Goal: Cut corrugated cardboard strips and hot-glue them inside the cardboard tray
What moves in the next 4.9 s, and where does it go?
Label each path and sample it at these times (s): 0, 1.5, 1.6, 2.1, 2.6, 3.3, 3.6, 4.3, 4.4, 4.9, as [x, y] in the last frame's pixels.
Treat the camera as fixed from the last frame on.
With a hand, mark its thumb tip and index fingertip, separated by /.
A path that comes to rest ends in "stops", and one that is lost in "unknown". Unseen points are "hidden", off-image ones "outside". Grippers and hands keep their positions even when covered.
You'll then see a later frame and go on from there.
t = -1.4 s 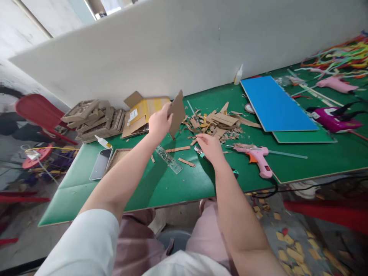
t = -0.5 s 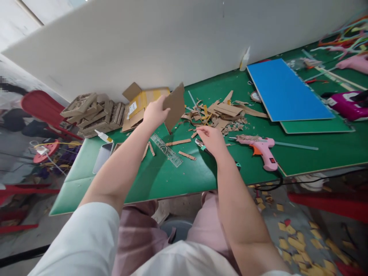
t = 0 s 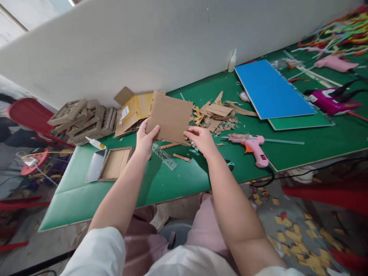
square cardboard sheet: [170, 119] [129, 138] [121, 143] [151, 205] [142, 214] [137, 215] [135, 217] [115, 227] [101, 224] [72, 229]
long cardboard strip: [169, 146] [169, 146] [169, 146] [169, 146] [169, 146] [164, 148] [138, 160] [139, 158] [140, 156] [122, 162]
short cardboard strip: [182, 157] [175, 155] [174, 154] [187, 130] [158, 142] stops
left hand: [159, 127]/[152, 118] [122, 154]/[121, 149] [116, 161]/[114, 153] [138, 211]/[136, 199] [126, 221]/[127, 211] [121, 223]/[123, 211] [118, 226]/[121, 214] [96, 236]/[103, 221] [83, 237]/[89, 224] [59, 245]/[62, 235]
right hand: [184, 132]/[184, 132] [179, 156]/[179, 157] [178, 157]/[177, 157] [183, 132]/[184, 129] [160, 142]/[161, 143] [169, 148]/[170, 148] [141, 159]/[144, 160] [131, 160]/[141, 160] [132, 159]/[141, 158] [119, 161]/[121, 163]

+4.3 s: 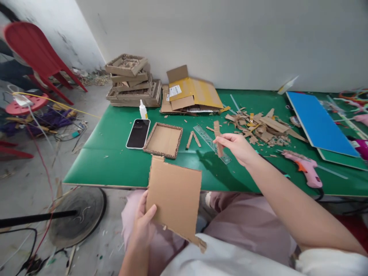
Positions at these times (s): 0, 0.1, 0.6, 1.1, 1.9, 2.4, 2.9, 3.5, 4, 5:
square cardboard sheet: [174, 199] [158, 193] [123, 189] [134, 187] [135, 186] [219, 140] [225, 129] [224, 133] stops
long cardboard strip: [219, 139] [215, 137] [176, 137] [173, 143] [179, 129] [270, 132] [244, 140] [213, 149] [212, 153] [208, 158]
left hand: [155, 203]/[151, 190] [142, 201]/[137, 189] [108, 202]/[103, 192] [115, 198]/[111, 189] [115, 197]/[112, 187] [210, 144]/[206, 135] [223, 132]/[216, 121] [221, 149]/[218, 143] [223, 157]/[217, 152] [195, 158]/[196, 155]
right hand: [214, 138]/[214, 142] [211, 138]/[210, 140] [174, 135]/[178, 137] [170, 142]/[175, 144] [178, 130]/[182, 135] [267, 139]/[267, 139] [243, 148]/[243, 145] [218, 163]/[213, 147] [221, 158]/[219, 154] [220, 160]/[219, 158]

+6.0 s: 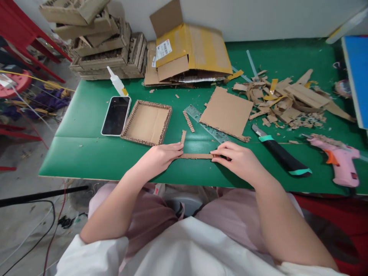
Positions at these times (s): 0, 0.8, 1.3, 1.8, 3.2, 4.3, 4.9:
long cardboard strip: [197, 156] [191, 163] [204, 160] [205, 160] [202, 158] [206, 161] [207, 162]
black and teal utility knife: [281, 153] [281, 153] [281, 153] [279, 146] [212, 162] [221, 166] [220, 166]
left hand: [177, 156]/[186, 155] [167, 156]/[177, 157] [207, 179]/[207, 161] [213, 185]/[207, 161] [207, 182]/[199, 157] [205, 179]/[198, 158] [203, 174]/[197, 158]
right hand: [213, 158]/[211, 155] [207, 173]/[210, 169] [234, 157]/[237, 155] [272, 148]/[275, 138] [233, 169]/[206, 150] [241, 174]/[214, 155] [243, 173]/[213, 155]

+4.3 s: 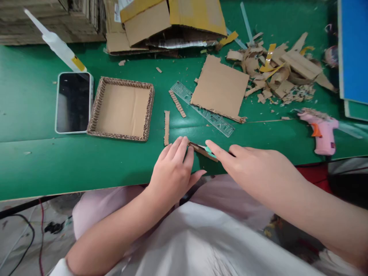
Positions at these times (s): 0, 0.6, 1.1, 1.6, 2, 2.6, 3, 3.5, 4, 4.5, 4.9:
black and teal utility knife: [219, 154] [222, 155] [223, 156] [225, 157] [230, 159] [230, 160] [231, 161] [238, 164] [236, 163] [241, 164] [240, 164]
left hand: [203, 171]/[193, 148] [201, 167]/[192, 149] [200, 166]/[192, 148] [198, 165]/[193, 148] [197, 168]/[194, 150] [196, 168]/[195, 151] [196, 170]/[196, 151] [196, 168]/[197, 151] [202, 174]/[200, 150] [205, 175]/[201, 152] [203, 176]/[202, 154]
right hand: [243, 162]/[211, 144] [244, 161]/[210, 144] [245, 161]/[210, 143] [247, 162]/[214, 145] [251, 163]/[217, 146] [256, 167]/[217, 147] [253, 167]/[218, 148] [253, 168]/[220, 149] [256, 169]/[220, 150] [260, 170]/[223, 151] [257, 170]/[222, 151]

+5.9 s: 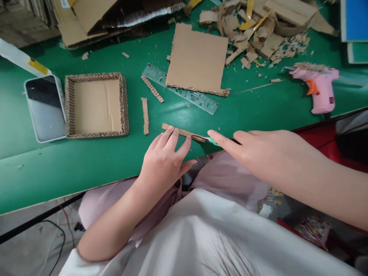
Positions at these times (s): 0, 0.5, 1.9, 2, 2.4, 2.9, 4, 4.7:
long cardboard strip: [183, 133] [184, 133] [184, 133] [183, 133] [184, 132] [183, 132] [183, 133] [161, 153]
black and teal utility knife: [221, 143] [220, 143] [227, 145] [227, 145] [225, 144] [229, 146] [242, 152] [253, 136]
left hand: [193, 160]/[190, 137] [197, 162]/[190, 139] [196, 165]/[196, 140] [196, 165]/[196, 140] [198, 164]/[195, 140] [198, 166]/[198, 140] [196, 164]/[197, 138] [172, 144]/[168, 134]
right hand: [249, 146]/[213, 133] [244, 146]/[212, 133] [256, 148]/[218, 134] [254, 148]/[218, 135] [250, 149]/[216, 137] [257, 150]/[220, 137] [250, 154]/[232, 139] [245, 139]/[244, 128]

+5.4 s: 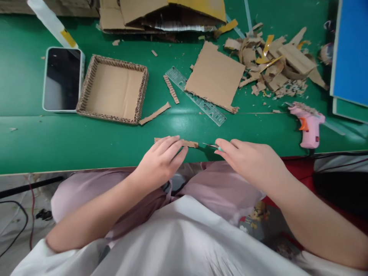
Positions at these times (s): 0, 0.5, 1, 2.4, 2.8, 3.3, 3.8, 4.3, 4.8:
black and teal utility knife: [224, 150] [218, 150] [219, 150] [241, 151] [241, 152] [243, 149] [243, 151] [243, 149] [243, 152]
left hand: [179, 158]/[188, 150] [190, 166]/[192, 150] [192, 167]/[192, 148] [194, 170]/[196, 148] [194, 170]/[195, 147] [194, 169]/[198, 147] [194, 169]/[199, 146] [194, 167]/[197, 148] [197, 166]/[197, 147]
right hand: [220, 152]/[221, 146] [222, 150]/[215, 146] [224, 150]/[216, 147] [221, 150]/[208, 144] [216, 150]/[208, 147] [222, 148]/[214, 147] [217, 147]/[209, 147] [222, 148]/[214, 146] [220, 150]/[213, 148]

